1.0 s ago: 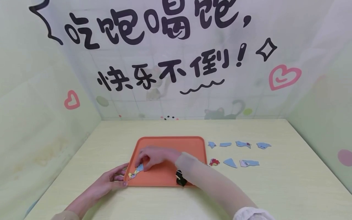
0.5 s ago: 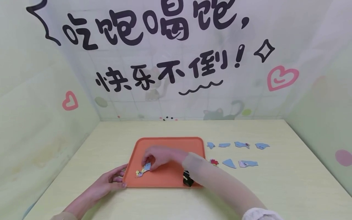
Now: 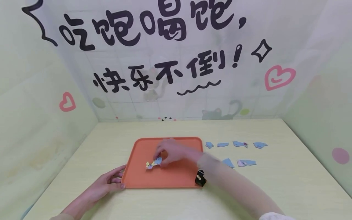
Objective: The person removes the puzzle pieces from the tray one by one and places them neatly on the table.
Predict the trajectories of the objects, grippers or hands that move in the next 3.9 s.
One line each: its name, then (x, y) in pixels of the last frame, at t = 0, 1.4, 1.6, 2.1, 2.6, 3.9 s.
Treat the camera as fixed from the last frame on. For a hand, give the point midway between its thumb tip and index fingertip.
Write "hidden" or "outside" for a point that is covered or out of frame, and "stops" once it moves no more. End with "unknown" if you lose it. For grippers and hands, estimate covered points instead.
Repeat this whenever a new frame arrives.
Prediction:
light blue puzzle piece with yellow pattern: (155, 163) (224, 146) (235, 144) (257, 147) (267, 156) hidden
right hand: (152, 162) (221, 147) (232, 146) (255, 150) (262, 156) unknown

